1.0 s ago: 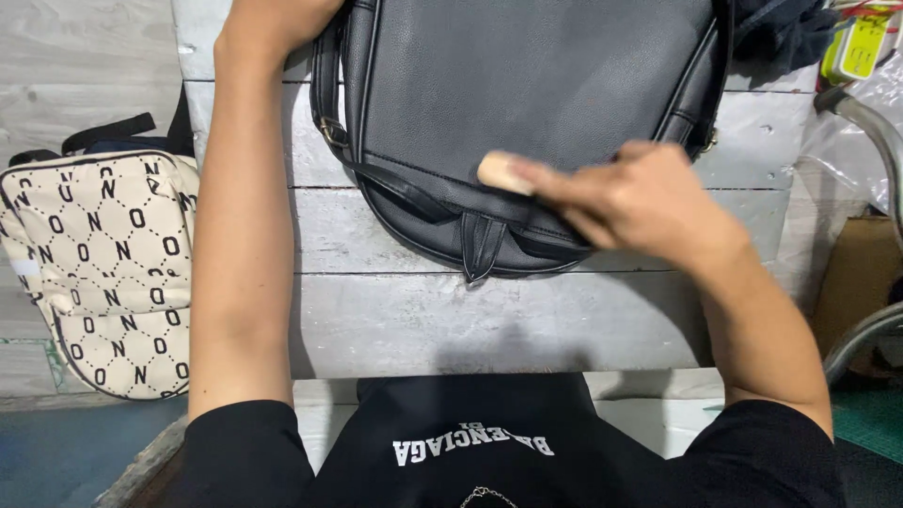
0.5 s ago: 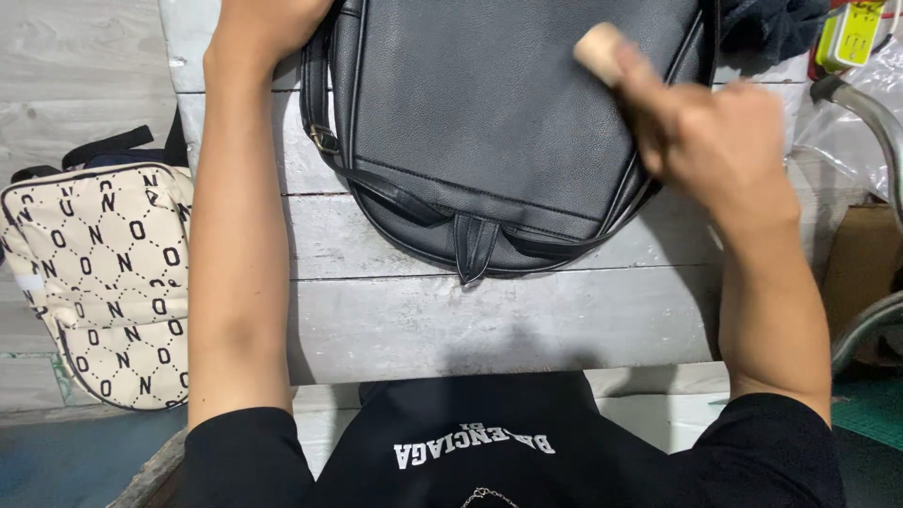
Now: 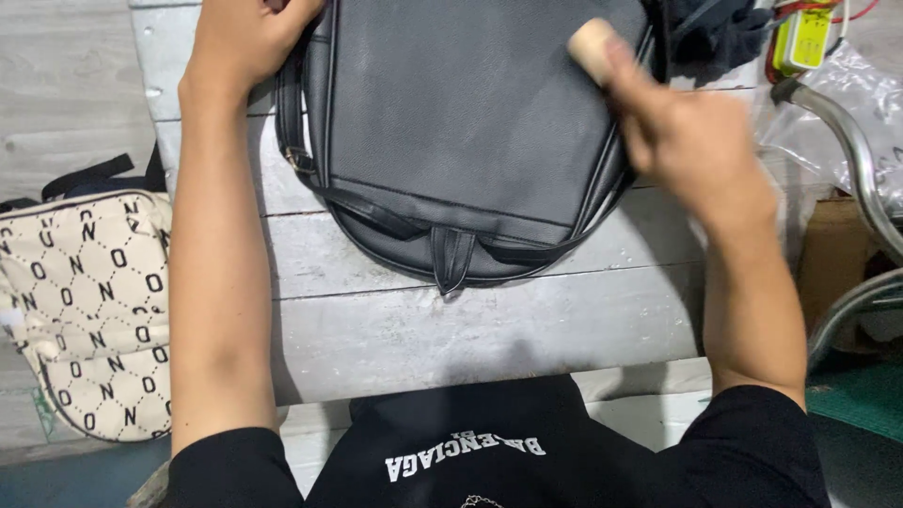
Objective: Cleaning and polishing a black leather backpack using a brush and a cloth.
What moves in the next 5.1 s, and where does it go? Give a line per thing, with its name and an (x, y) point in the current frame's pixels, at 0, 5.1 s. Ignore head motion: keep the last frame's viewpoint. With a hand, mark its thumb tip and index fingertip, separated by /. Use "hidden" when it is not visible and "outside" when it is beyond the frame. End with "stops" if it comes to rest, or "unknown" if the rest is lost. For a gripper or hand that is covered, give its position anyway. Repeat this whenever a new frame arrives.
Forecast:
wooden brush: (615, 76) (638, 238)
dark navy cloth: (720, 31) (500, 185)
right hand: (632, 116)/(611, 43) (537, 190)/(483, 169)

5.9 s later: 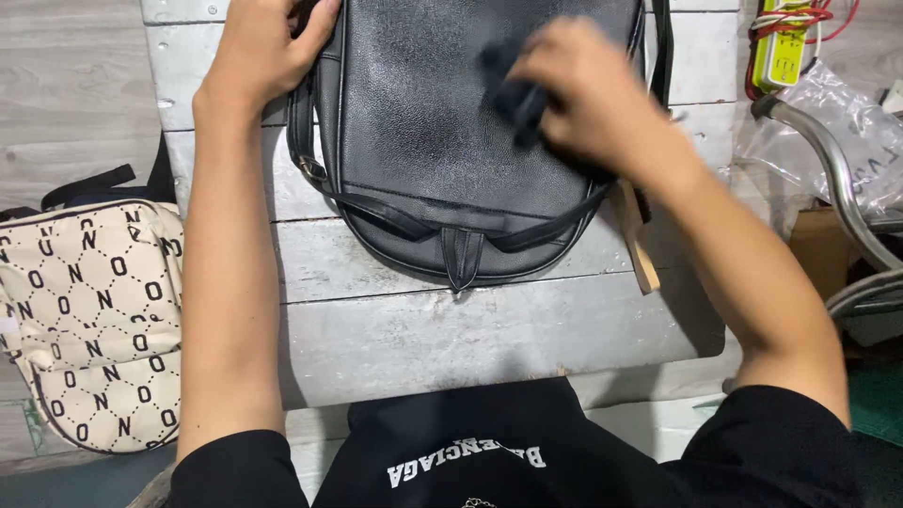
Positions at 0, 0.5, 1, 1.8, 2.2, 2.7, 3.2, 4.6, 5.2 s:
black leather backpack: (477, 110) (473, 108) (480, 99) (471, 96) (477, 101) (479, 95) (477, 94) (442, 37) (431, 59)
wooden brush: (636, 238) (636, 238) (636, 238) (636, 238) (636, 238) (636, 238) (636, 238) (667, 184) (558, 241)
dark navy cloth: (519, 93) (523, 102) (438, 84) hidden hidden (790, 8) (689, 51) stops
left hand: (335, 0)/(316, 15) (334, 2)/(314, 22) outside/(296, 27) (328, 0)/(296, 31) outside/(299, 28) outside/(303, 15) (407, 18)/outside (489, 220)/(497, 199) (513, 237)/(511, 231)
right hand: (547, 109)/(513, 79) (558, 131)/(530, 84) (470, 103)/(432, 66) unknown

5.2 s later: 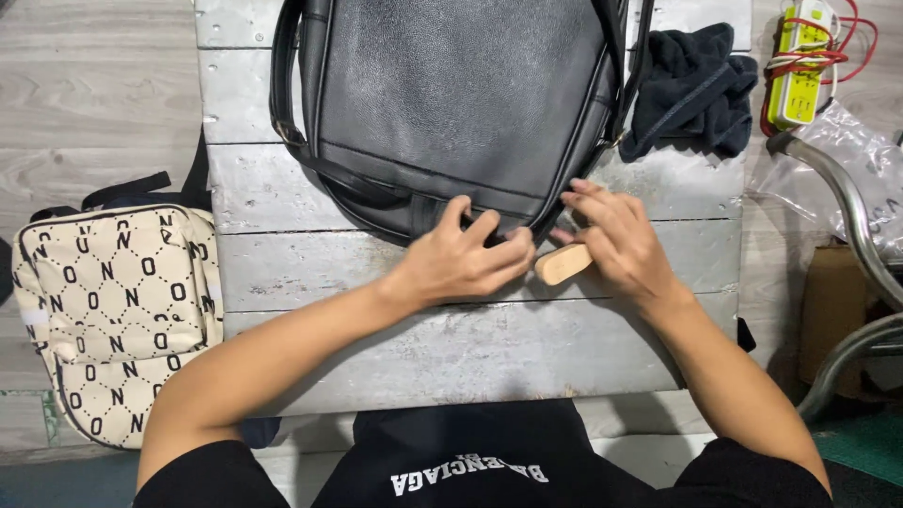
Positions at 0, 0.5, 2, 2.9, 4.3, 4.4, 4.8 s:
black leather backpack: (454, 87) (454, 88) (461, 91) (493, 101) (466, 128) (446, 126) (430, 135)
wooden brush: (567, 262) (577, 244) (589, 235) (662, 194) (667, 176) (684, 135) (583, 195)
left hand: (524, 257)/(522, 250) (438, 239)/(443, 170) (372, 258)/(315, 187) outside (344, 59)/(284, 31) (321, 105)/(252, 72) (326, 62)/(300, 18)
right hand: (556, 226)/(578, 237) (565, 246)/(587, 235) (556, 227)/(577, 243) (612, 198)/(626, 198) (614, 184)/(630, 187) (626, 145)/(641, 143) (571, 196)/(589, 160)

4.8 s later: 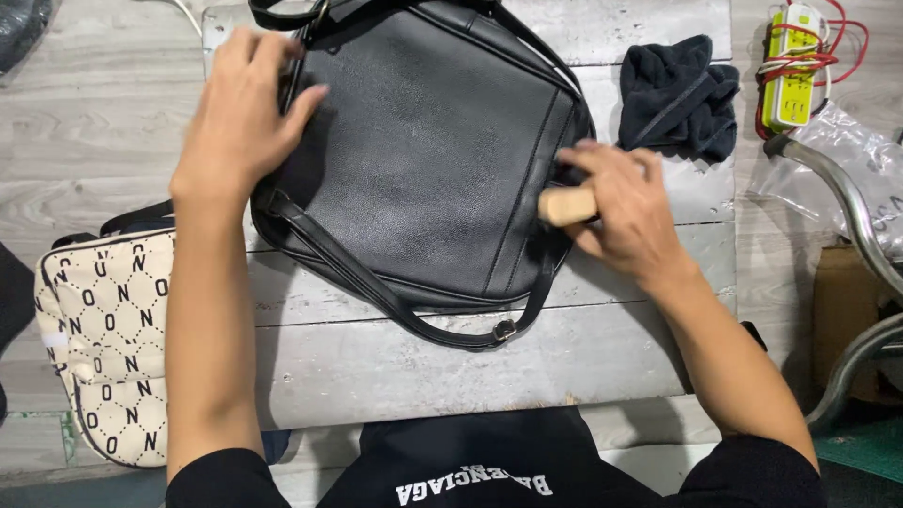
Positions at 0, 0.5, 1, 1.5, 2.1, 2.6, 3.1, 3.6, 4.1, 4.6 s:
wooden brush: (571, 206) (604, 168) (655, 159) (549, 129) (558, 129) (515, 263) (504, 292) (518, 263) (569, 113) (556, 117)
left hand: (321, 93)/(297, 55) (337, 84)/(332, 55) (306, 55)/(288, 34) (313, 60)/(285, 45) (319, 64)/(288, 73) (339, 70)/(291, 58) stops
right hand: (559, 207)/(574, 172) (567, 178)/(603, 160) (619, 167)/(634, 159) (543, 152)/(551, 92) (552, 141)/(557, 93) (518, 277)/(489, 237) (502, 303)/(482, 267) (528, 271)/(503, 240) (566, 122)/(567, 78) (552, 126)/(549, 86)

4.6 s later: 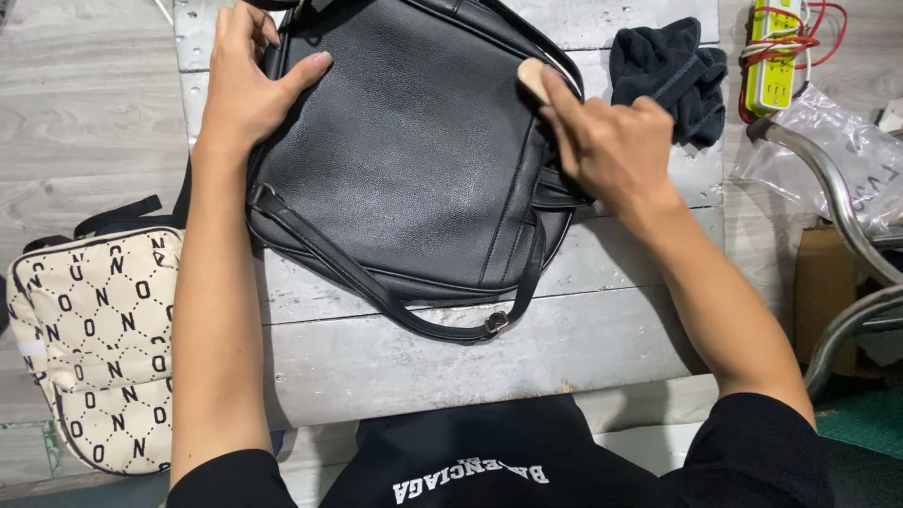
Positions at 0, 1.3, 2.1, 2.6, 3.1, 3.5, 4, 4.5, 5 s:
wooden brush: (552, 100) (527, 225) (502, 285) (530, 218) (540, 197) (539, 212) (554, 168) (536, 189) (548, 160)
right hand: (548, 110)/(545, 68) (535, 233)/(512, 204) (508, 301)/(475, 269) (536, 218)/(516, 195) (538, 208)/(532, 166) (538, 224)/(519, 189) (553, 175)/(546, 141) (548, 195)/(528, 168) (554, 170)/(542, 143)

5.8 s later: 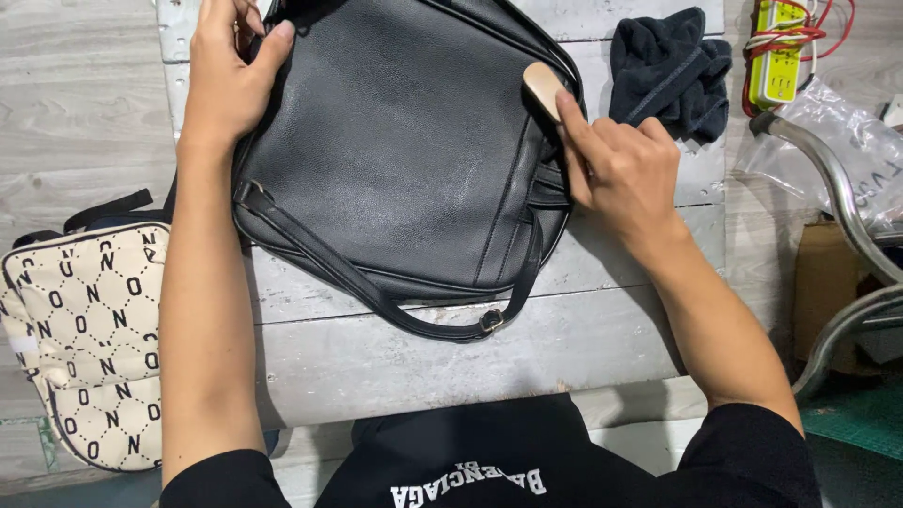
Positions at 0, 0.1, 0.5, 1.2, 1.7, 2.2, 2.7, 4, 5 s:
wooden brush: (557, 109) (564, 101) (561, 100) (564, 99) (560, 100) (548, 122) (544, 138) (526, 210) (501, 284)
left hand: (286, 26)/(260, 31) (288, 28)/(261, 29) (305, 42)/(258, 28) stops
right hand: (568, 126)/(559, 93) (574, 121)/(568, 85) (570, 121)/(563, 85) (572, 119)/(564, 81) (568, 123)/(559, 83) (559, 141)/(548, 107) (557, 162)/(544, 126) (548, 221)/(523, 199) (527, 299)/(490, 274)

